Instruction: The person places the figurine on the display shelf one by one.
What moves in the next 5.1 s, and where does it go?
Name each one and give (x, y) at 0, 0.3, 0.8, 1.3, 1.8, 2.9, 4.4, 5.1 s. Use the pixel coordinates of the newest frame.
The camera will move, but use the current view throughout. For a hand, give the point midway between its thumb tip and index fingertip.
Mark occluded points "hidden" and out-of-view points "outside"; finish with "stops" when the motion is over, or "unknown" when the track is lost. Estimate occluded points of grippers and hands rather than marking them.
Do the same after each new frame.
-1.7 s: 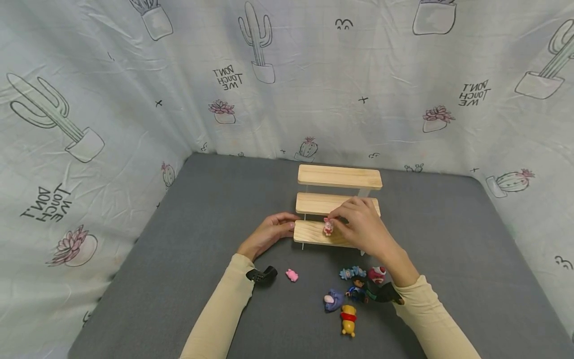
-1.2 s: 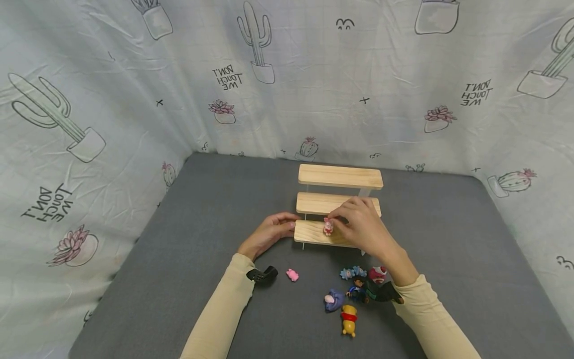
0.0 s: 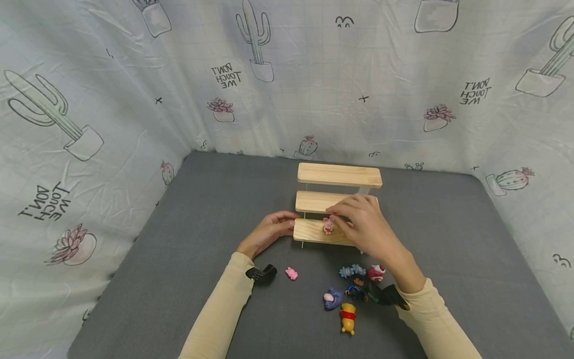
small bright pink pig figurine: (291, 273) (291, 273) (291, 273) (291, 273) (291, 274) (294, 280) (298, 248) (307, 223)
right hand: (326, 219) (317, 226) (294, 252) (282, 267) (280, 277) (288, 286) (290, 251) (301, 226)

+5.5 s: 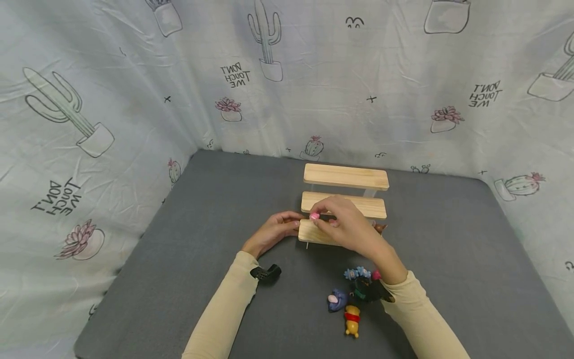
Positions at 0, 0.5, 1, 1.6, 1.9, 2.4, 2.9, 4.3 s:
small bright pink pig figurine: (315, 215) (318, 217) (318, 221) (315, 227) stops
right hand: (310, 220) (314, 220) (314, 224) (311, 229) (311, 230) (310, 230) (311, 230) (322, 229)

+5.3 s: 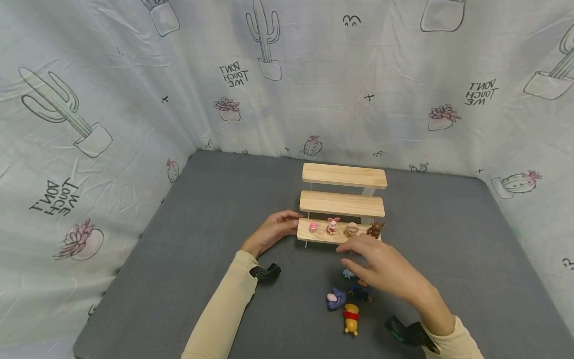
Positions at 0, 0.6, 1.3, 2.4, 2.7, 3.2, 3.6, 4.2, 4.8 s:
purple Eeyore figurine: (336, 298) (336, 298) (336, 298) (336, 297) (336, 297) (336, 296) (335, 291) (334, 288) (334, 286)
right hand: (338, 262) (334, 282) (326, 295) (328, 300) (328, 302) (329, 301) (328, 296) (327, 295) (327, 289)

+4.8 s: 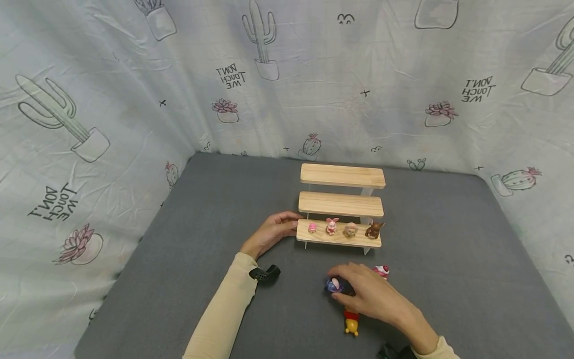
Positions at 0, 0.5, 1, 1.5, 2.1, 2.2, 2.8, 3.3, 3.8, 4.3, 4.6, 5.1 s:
purple Eeyore figurine: (334, 286) (336, 289) (334, 289) (334, 290) (333, 287) (333, 287) (331, 289) (328, 289) (329, 285) (336, 274) (342, 267) (355, 244)
right hand: (327, 289) (328, 295) (326, 293) (327, 294) (325, 293) (325, 293) (326, 291) (325, 293) (326, 286) (335, 272) (341, 263) (357, 242)

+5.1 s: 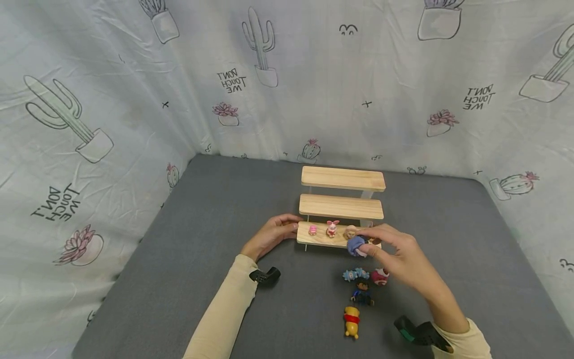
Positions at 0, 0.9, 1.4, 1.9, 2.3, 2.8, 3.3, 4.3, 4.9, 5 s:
purple Eeyore figurine: (356, 246) (369, 215) (377, 200) (379, 192) (378, 191) (374, 197) (373, 200) (371, 204) stops
right hand: (358, 244) (372, 211) (381, 196) (382, 187) (381, 186) (376, 191) (375, 193) (372, 201) stops

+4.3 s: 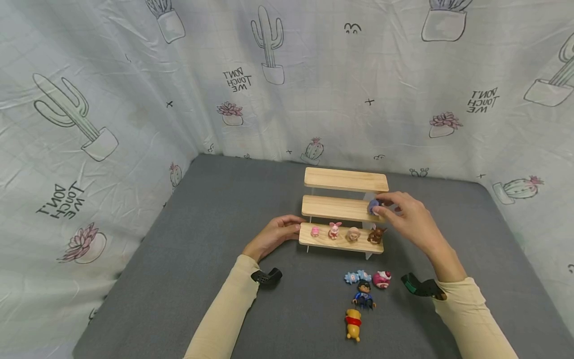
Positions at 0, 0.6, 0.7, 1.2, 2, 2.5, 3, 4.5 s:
right hand: (375, 203) (373, 206) (374, 206) (377, 204) (380, 227) (360, 244) (353, 254) (343, 273)

